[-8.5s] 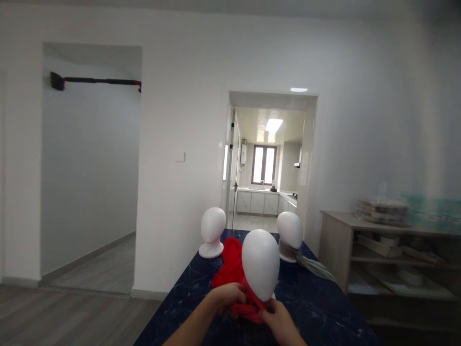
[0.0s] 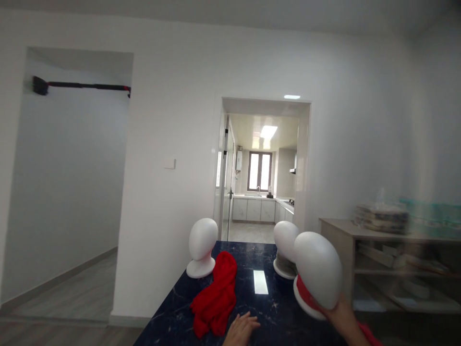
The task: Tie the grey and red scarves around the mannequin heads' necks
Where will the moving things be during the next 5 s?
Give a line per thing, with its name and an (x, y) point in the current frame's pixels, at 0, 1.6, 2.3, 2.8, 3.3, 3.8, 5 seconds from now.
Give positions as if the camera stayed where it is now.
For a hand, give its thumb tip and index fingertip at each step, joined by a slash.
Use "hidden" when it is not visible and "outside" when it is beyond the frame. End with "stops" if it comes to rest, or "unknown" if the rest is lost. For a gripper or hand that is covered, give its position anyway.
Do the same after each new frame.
white foam mannequin head: (317, 272) (306, 276) stops
red scarf: (311, 298) (326, 332) stops
red scarf: (217, 296) hidden (264, 323) (270, 327) (271, 331) outside outside

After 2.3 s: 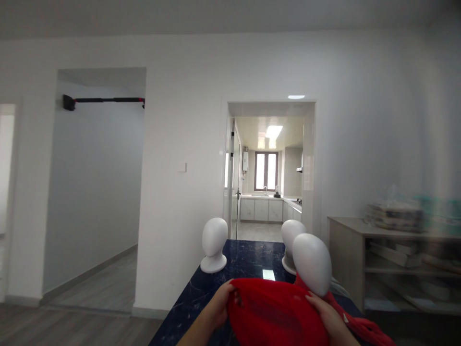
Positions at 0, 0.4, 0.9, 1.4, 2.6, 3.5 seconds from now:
red scarf: (274, 312) (279, 315) (280, 319) (261, 336) (260, 332) (275, 338)
left hand: (241, 289)/(240, 288) (239, 296)/(242, 293) (225, 300)/(230, 297) (229, 315)/(238, 308) (226, 326)/(236, 310) (267, 329)/(273, 311)
right hand: (306, 294)/(301, 296) (325, 308)/(331, 324) (342, 317)/(350, 326) (292, 338)/(290, 324) (277, 307)/(274, 319) (277, 291)/(271, 292)

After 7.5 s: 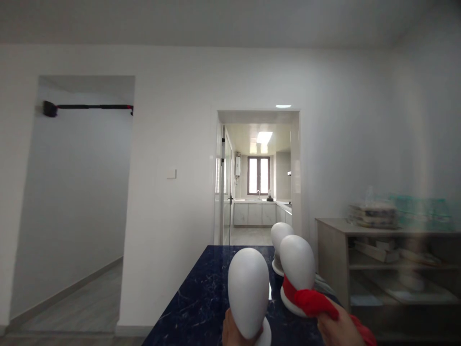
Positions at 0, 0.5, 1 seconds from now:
red scarf: (316, 304) (287, 314) (256, 324)

